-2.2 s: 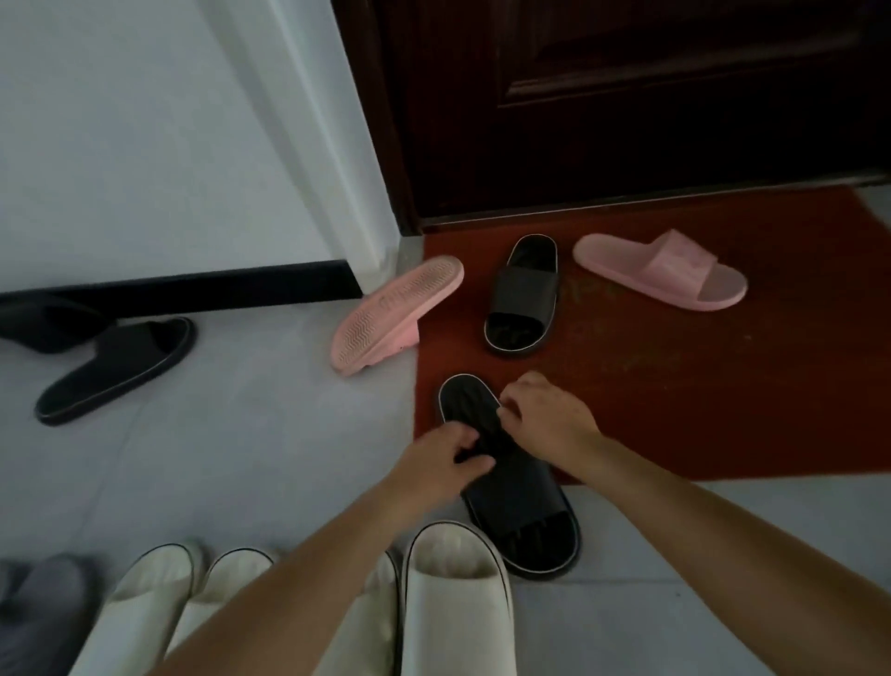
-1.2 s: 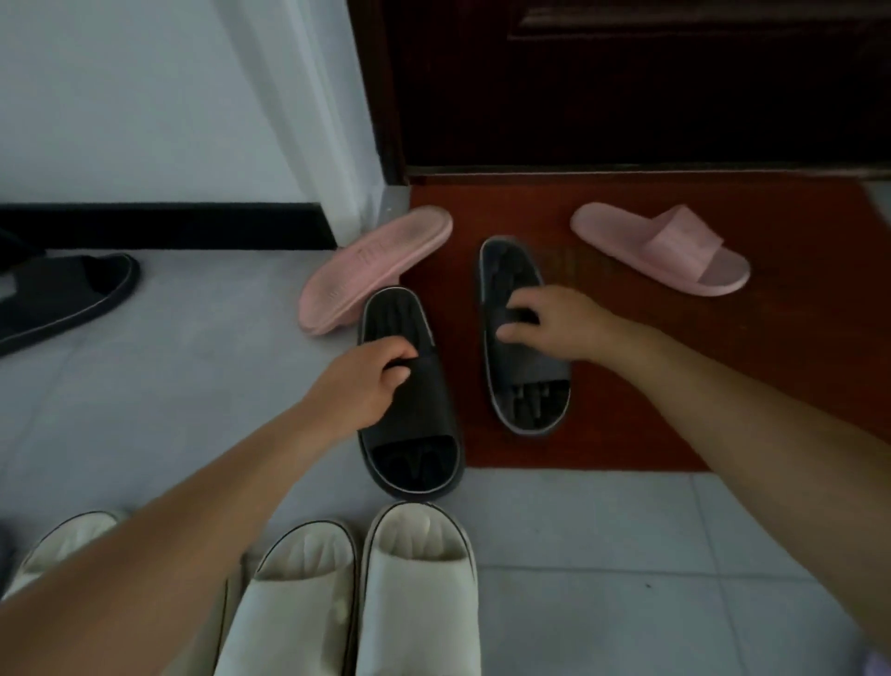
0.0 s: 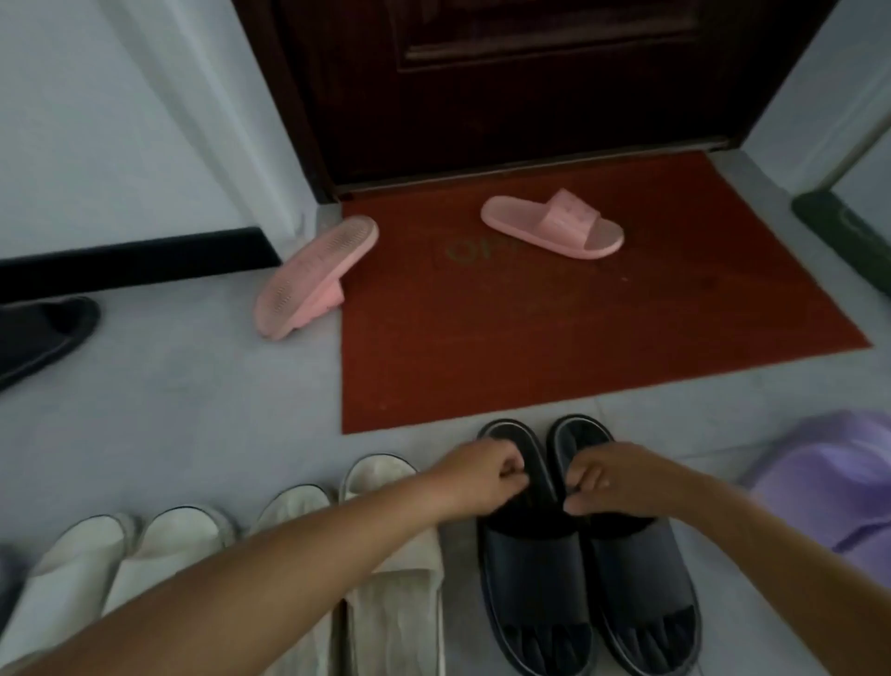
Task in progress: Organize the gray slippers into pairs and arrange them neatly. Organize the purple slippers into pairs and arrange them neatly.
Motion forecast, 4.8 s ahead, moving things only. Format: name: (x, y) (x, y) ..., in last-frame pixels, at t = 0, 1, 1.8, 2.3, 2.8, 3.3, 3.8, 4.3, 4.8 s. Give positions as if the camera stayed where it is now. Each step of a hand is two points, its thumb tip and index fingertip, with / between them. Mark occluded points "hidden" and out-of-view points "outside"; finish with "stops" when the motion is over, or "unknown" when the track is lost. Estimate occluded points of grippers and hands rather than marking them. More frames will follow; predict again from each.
black slipper with white trim: (533, 551) (512, 459) stops
black slipper with white trim: (629, 551) (574, 447) stops
pink slipper: (315, 277) (322, 276) (430, 335) (430, 384) (428, 376) (430, 385) (427, 385) (432, 377) (453, 320)
pink slipper: (553, 226) (553, 226) (553, 226) (553, 226) (551, 225) (533, 273) (522, 324) (508, 330) (515, 296)
left hand: (527, 475)/(521, 468) (283, 315)/(282, 339) (423, 307)/(393, 274) (464, 359)/(434, 325) (462, 387)/(434, 377) (464, 370)/(432, 329) (460, 363)/(432, 328) (427, 347)/(409, 306) (416, 274)/(395, 252)
right hand: (563, 508)/(571, 492) (391, 333)/(399, 325) (432, 344)/(446, 333) (514, 313)/(515, 290) (543, 254)/(534, 227) (581, 294)/(570, 281) (527, 345)/(531, 350) (484, 320)/(490, 332) (492, 297)/(492, 311)

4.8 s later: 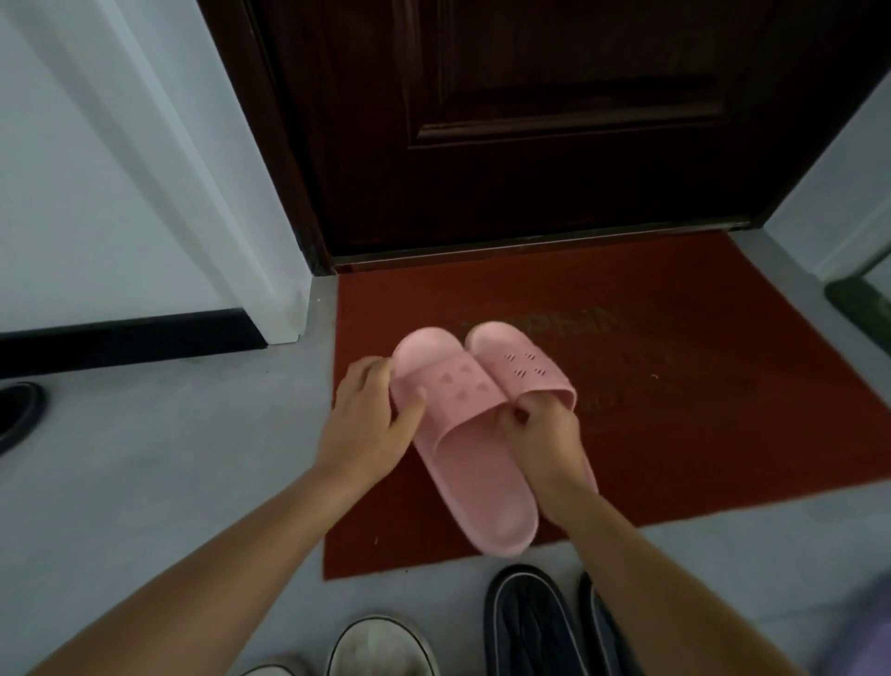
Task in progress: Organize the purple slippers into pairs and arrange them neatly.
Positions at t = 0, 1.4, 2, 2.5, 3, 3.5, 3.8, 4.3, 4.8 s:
pink slipper: (462, 438) outside hidden hidden hidden hidden hidden hidden hidden
pink slipper: (536, 411) outside hidden hidden hidden hidden hidden hidden hidden
black slipper with white trim: (17, 414) (17, 414) (17, 414) (17, 414) (17, 414) (17, 414) (17, 414) outside (25, 467)
left hand: (420, 387)/(394, 354) outside (372, 543)/(350, 464) outside outside outside outside outside outside
right hand: (508, 409)/(509, 426) outside (593, 519)/(597, 455) outside outside outside outside outside outside

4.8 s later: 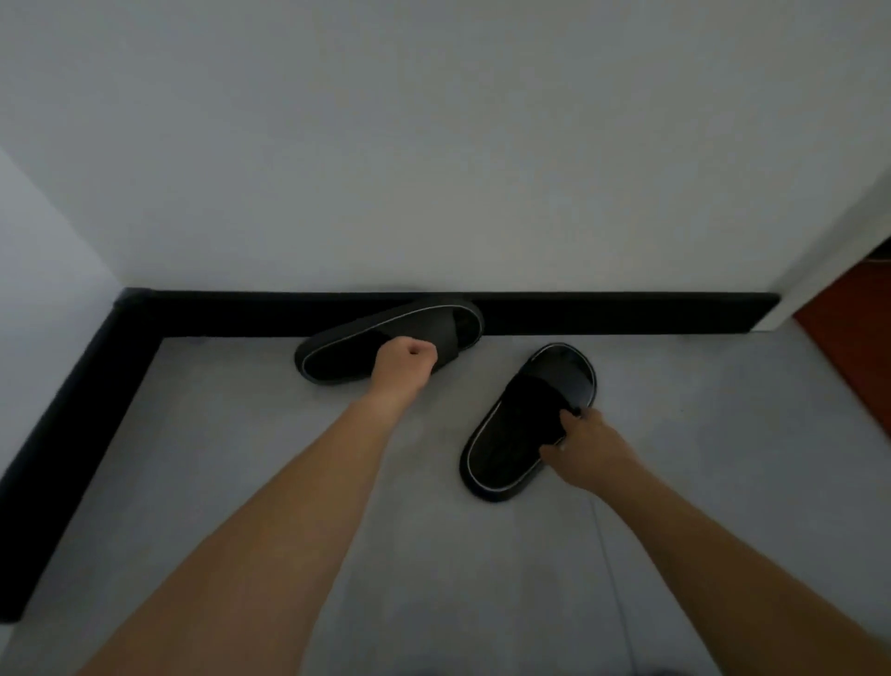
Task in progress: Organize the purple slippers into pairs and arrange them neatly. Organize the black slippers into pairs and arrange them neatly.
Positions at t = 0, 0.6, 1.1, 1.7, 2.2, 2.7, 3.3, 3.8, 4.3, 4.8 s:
black slipper with white trim: (388, 340) (429, 480) (435, 487) (514, 474) outside outside outside hidden hidden hidden
black slipper with white trim: (529, 421) (514, 555) (519, 557) (602, 557) outside outside outside hidden hidden hidden
left hand: (431, 351)/(439, 352) (449, 456)/(424, 431) (502, 548)/(450, 481) (552, 498)/(545, 505) outside outside outside outside outside outside
right hand: (539, 440)/(562, 408) (547, 584)/(545, 559) (528, 542)/(550, 467) (583, 461)/(596, 412) outside outside outside outside outside outside

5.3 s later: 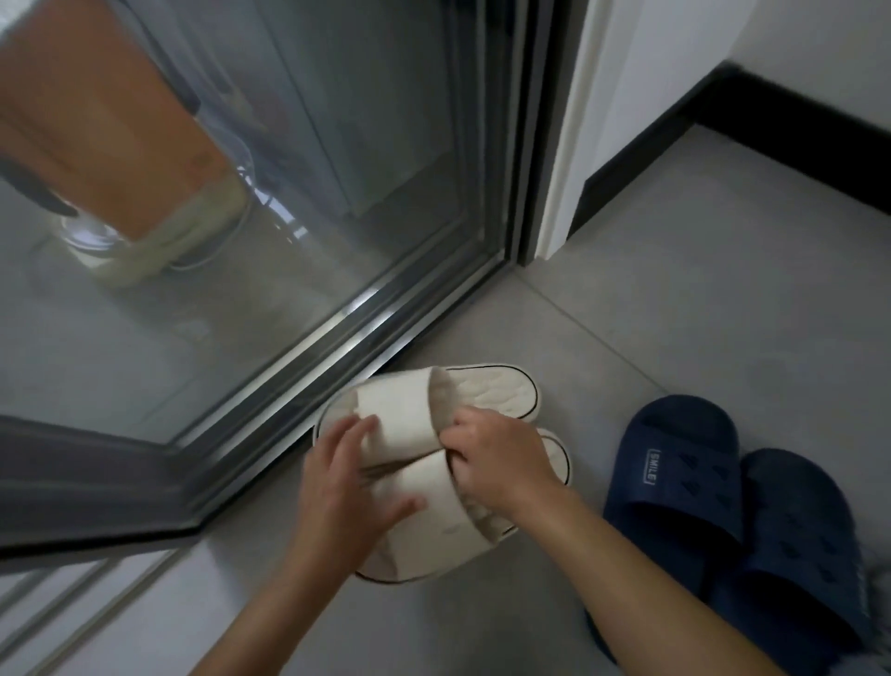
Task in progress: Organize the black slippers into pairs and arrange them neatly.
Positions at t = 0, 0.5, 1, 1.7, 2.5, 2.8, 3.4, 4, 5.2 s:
white slipper with black trim: (452, 513) (445, 483) (451, 442) (455, 432) (487, 377) (487, 376) (489, 355) (493, 356) (491, 363)
white slipper with black trim: (425, 410) (529, 427) (528, 481) (526, 476) (540, 424) (541, 423) (542, 409) (544, 408) (528, 417)
left hand: (433, 507)/(374, 424) (460, 418)/(427, 350) (465, 497)/(437, 434) (488, 520)/(473, 451) (513, 446)/(497, 371) (514, 454)/(480, 376) (506, 429)/(502, 360) (502, 429)/(496, 362) (508, 377)/(490, 390)
right hand: (452, 450)/(452, 456) (484, 439)/(502, 470) (475, 462)/(471, 459) (490, 525)/(529, 456) (506, 470)/(541, 410) (510, 456)/(553, 403) (500, 447)/(553, 391) (489, 476)/(554, 397) (600, 537)/(610, 497)

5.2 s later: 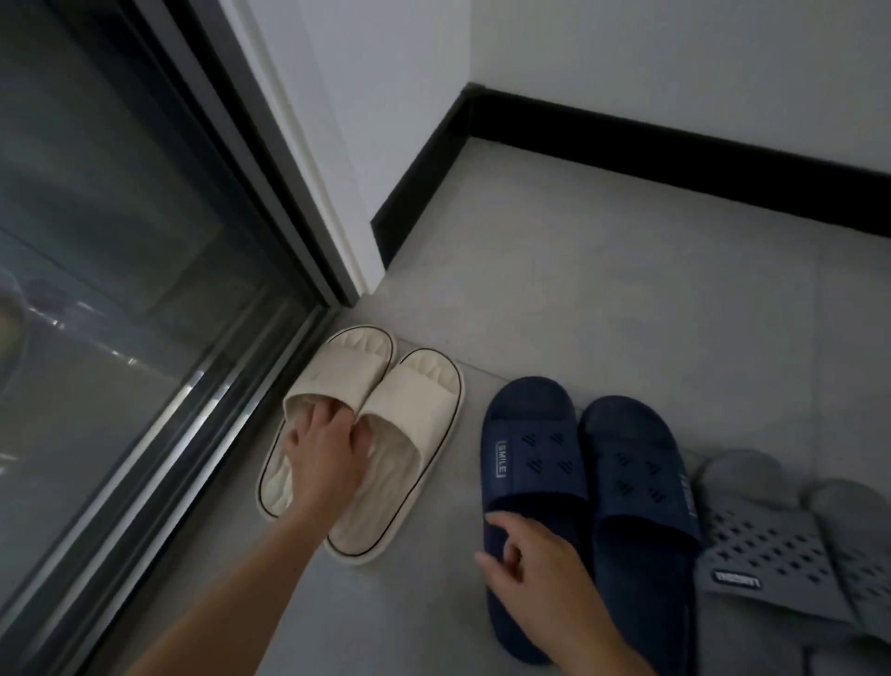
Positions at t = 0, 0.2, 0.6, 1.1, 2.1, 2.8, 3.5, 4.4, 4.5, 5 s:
white slipper with black trim: (323, 418) (320, 429) (327, 419) (362, 405) stops
white slipper with black trim: (400, 449) (395, 457) (401, 447) (400, 427) stops
navy blue slipper: (532, 509) (532, 509) (532, 509) (550, 526) (500, 520) (516, 509) stops
navy blue slipper: (640, 530) (640, 530) (640, 530) (635, 539) (580, 556) (622, 579) stops
gray perforated slipper: (763, 571) (763, 571) (763, 571) (763, 571) (763, 571) (763, 571) (737, 636) (731, 629) (731, 628) (723, 624)
gray perforated slipper: (856, 565) (856, 565) (856, 565) (856, 565) (856, 565) (856, 565) outside outside outside (827, 675)
left hand: (361, 420)/(350, 438) (357, 429)/(344, 444) (359, 427)/(345, 422) (509, 473)/(540, 419) (461, 467)/(511, 426) (702, 622)/(740, 516) (709, 613)/(761, 532) (698, 599)/(756, 524) (697, 598)/(755, 523) (691, 594)/(748, 519)
right hand: (471, 547)/(476, 502) (493, 560)/(498, 514) (540, 545)/(548, 546) (658, 518)/(659, 436) (576, 527)/(596, 448) (865, 665)/outside (847, 667)/(843, 578) (825, 662)/(828, 565) (823, 660)/(827, 562) (814, 655)/(821, 557)

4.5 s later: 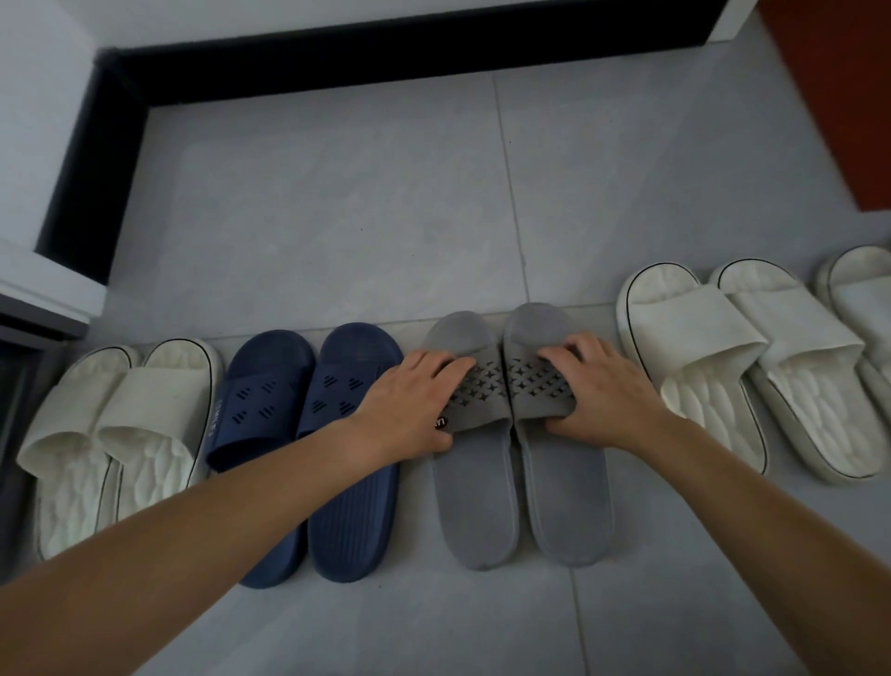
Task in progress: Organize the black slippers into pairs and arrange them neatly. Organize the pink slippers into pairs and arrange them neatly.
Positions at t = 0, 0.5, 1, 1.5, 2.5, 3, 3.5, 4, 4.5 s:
navy blue slipper: (352, 450) (352, 450) (352, 450) (338, 454) (582, 374) stops
gray perforated slipper: (472, 438) (465, 438) (454, 426) stops
gray perforated slipper: (557, 432) (551, 433) (547, 414) (549, 427) (536, 424) stops
white slipper with black trim: (692, 365) (692, 365) (692, 365) (692, 365) (692, 365) (682, 378) (628, 399) (623, 411) (622, 424)
white slipper with black trim: (799, 367) (799, 367) (799, 367) (799, 367) (799, 367) (808, 371) (769, 399) (755, 404) (739, 410)
left hand: (451, 430)/(473, 350) (445, 429)/(467, 350) (633, 529)/(649, 447) (401, 455)/(392, 366) (551, 439)/(540, 322) (722, 378)/(688, 319) (672, 375)/(674, 307) (610, 388)/(632, 326) (603, 389)/(610, 326)
right hand: (544, 424)/(540, 352) (535, 424)/(532, 350) (624, 459)/(617, 367) (573, 431)/(576, 358) (651, 406)/(645, 337) (817, 360)/(759, 279) (758, 397)/(720, 311) (758, 387)/(764, 303) (756, 393)/(745, 314)

